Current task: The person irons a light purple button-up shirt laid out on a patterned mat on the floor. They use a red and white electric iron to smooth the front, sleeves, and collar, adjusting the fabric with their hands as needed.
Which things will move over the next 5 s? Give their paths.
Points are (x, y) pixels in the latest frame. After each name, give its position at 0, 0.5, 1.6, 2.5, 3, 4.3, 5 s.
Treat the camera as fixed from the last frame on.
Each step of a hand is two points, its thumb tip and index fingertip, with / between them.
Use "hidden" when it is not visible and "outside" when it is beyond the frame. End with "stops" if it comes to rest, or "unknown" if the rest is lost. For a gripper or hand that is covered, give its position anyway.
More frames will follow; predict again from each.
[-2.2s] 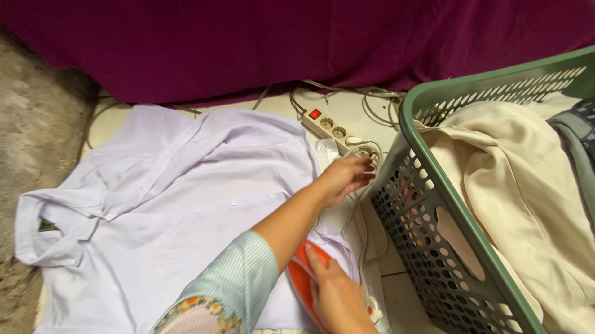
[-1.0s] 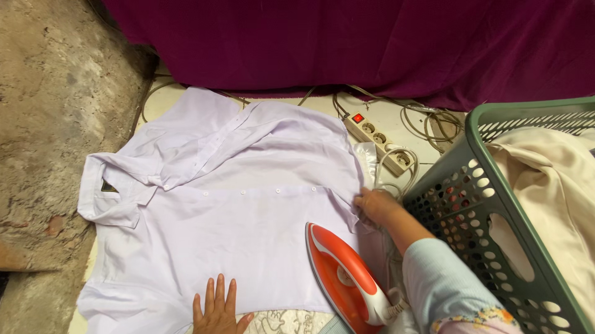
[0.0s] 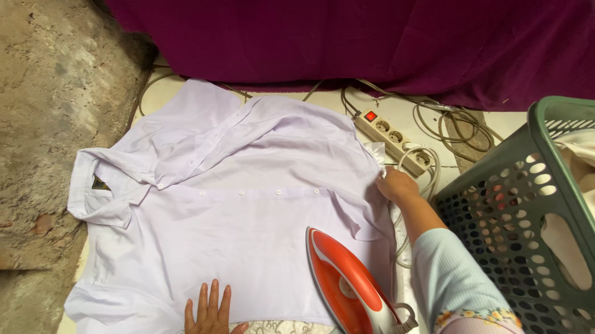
red and white electric iron: (350, 283) (350, 283) (344, 273) (346, 238) (343, 232) (352, 250) (369, 247)
left hand: (245, 322)/(226, 288) (245, 321)/(227, 288) outside/(226, 300) outside/(202, 304) outside/(202, 304) outside/(202, 303) outside/(202, 308)
right hand: (379, 180)/(389, 173) (392, 172)/(392, 168) (338, 273)/(350, 245) (343, 228)/(358, 208) (340, 222)/(354, 202) (347, 243)/(363, 221) (368, 237)/(384, 218)

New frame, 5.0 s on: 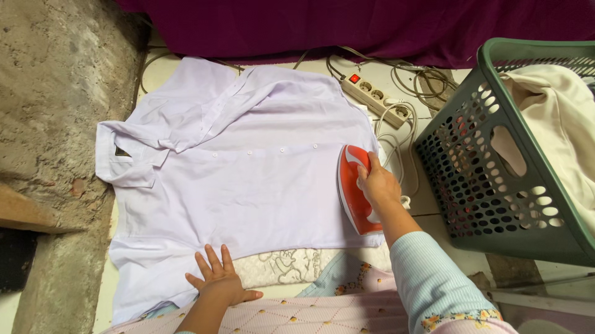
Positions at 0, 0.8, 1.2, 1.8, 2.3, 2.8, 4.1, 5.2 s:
red and white electric iron: (361, 190) (371, 209) (363, 207) (345, 162) (332, 214) (307, 172) (273, 178) (243, 194)
left hand: (262, 297)/(221, 248) (261, 296)/(223, 246) (233, 211)/(218, 200) (233, 198)/(218, 180) (233, 198)/(219, 180) (233, 196)/(220, 178) (230, 195)/(217, 178) (200, 181)/(188, 160)
right hand: (360, 168)/(372, 154) (369, 187)/(382, 172) (360, 183)/(374, 170) (339, 137)/(354, 126) (325, 195)/(339, 178) (299, 151)/(312, 137) (261, 159)/(274, 143) (229, 178)/(239, 158)

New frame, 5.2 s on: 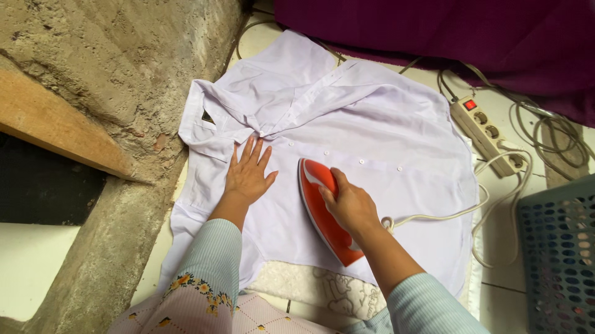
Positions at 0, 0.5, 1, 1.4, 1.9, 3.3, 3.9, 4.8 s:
red and white electric iron: (329, 211) (319, 183) (315, 242) (286, 192) (286, 210) (256, 230) (253, 223) (386, 242)
left hand: (276, 173)/(269, 146) (265, 178)/(256, 149) (245, 256)/(234, 219) (237, 238)/(221, 199) (186, 209)/(173, 205) (194, 180)/(168, 172) (180, 196)/(166, 181) (182, 211)/(163, 207)
right hand: (322, 189)/(335, 169) (310, 160)/(324, 143) (306, 225)/(315, 198) (276, 173)/(283, 149) (270, 193)/(277, 166) (239, 219)/(244, 189) (234, 213)/(239, 187) (380, 220)/(393, 197)

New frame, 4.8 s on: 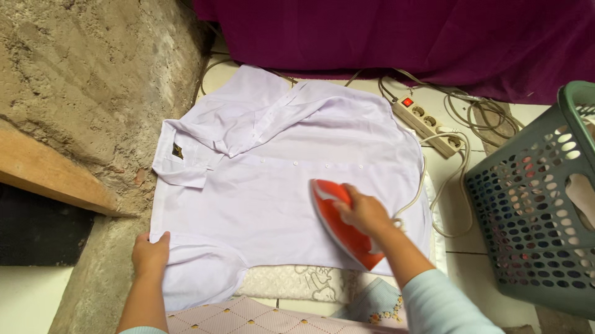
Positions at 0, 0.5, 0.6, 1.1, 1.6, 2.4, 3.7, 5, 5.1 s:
red and white electric iron: (346, 223) (290, 185) (288, 184) (290, 228) (261, 200) (248, 224) (375, 235) (360, 126) (359, 124)
left hand: (168, 235)/(150, 235) (226, 227)/(206, 214) (229, 227)/(212, 215) (251, 273)/(239, 249) (256, 271)/(238, 258) (254, 273)/(239, 252) (249, 282)/(237, 255) (229, 281)/(229, 262) (227, 278)/(227, 263)
right hand: (335, 204)/(345, 184) (279, 168)/(291, 153) (278, 164)/(289, 151) (279, 208)/(290, 188) (250, 182)/(260, 163) (237, 211)/(242, 190) (364, 214)/(374, 195) (351, 124)/(362, 111) (350, 119)/(362, 108)

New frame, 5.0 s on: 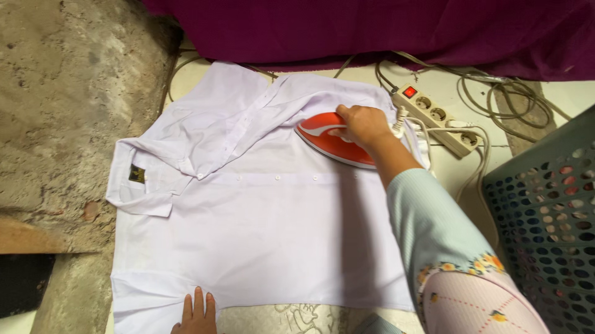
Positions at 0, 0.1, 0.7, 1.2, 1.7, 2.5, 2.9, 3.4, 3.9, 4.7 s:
red and white electric iron: (339, 140) (338, 138) (490, 225) (489, 239) (473, 276) (469, 311) stops
light purple button-up shirt: (260, 197) (260, 197) (260, 197) (260, 197) (260, 197) (276, 198) (272, 202) (255, 231) (264, 244) (272, 202)
left hand: (209, 319)/(209, 295) (207, 315)/(209, 296) (220, 322)/(208, 284) (217, 325)/(206, 286) (220, 330)/(208, 289) outside/(120, 323) (87, 332)/outside outside outside (126, 286)/(120, 272)
right hand: (331, 134)/(344, 117) (329, 129)/(344, 114) (497, 191)/(497, 195) (494, 203)/(490, 206) (496, 255)/(478, 257) (384, 320)/(390, 306) (381, 299)/(378, 291) outside outside (418, 226)/(414, 215)

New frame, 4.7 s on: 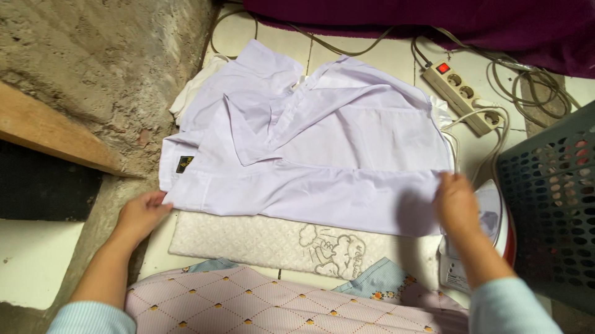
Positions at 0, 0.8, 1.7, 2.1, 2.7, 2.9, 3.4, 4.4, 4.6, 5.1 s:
light purple button-up shirt: (302, 158) (306, 152) (298, 151) (300, 152) (300, 153) (301, 153) (304, 154) (317, 156) (312, 154) (317, 156)
left hand: (170, 207)/(163, 196) (181, 219)/(167, 203) (172, 215)/(168, 212) (172, 215)/(168, 212) (169, 212)/(168, 214) (168, 212)/(166, 213) (166, 209)/(165, 209) (161, 194)/(162, 202) (150, 190)/(154, 198) (161, 204)/(161, 213)
right hand: (443, 187)/(441, 178) (429, 214)/(436, 212) (442, 215)/(447, 200) (420, 192)/(441, 181) (446, 218)/(459, 190) (460, 202)/(467, 186) (477, 209)/(474, 203) (398, 231)/(397, 205) (400, 231)/(393, 205) (432, 220)/(429, 204)

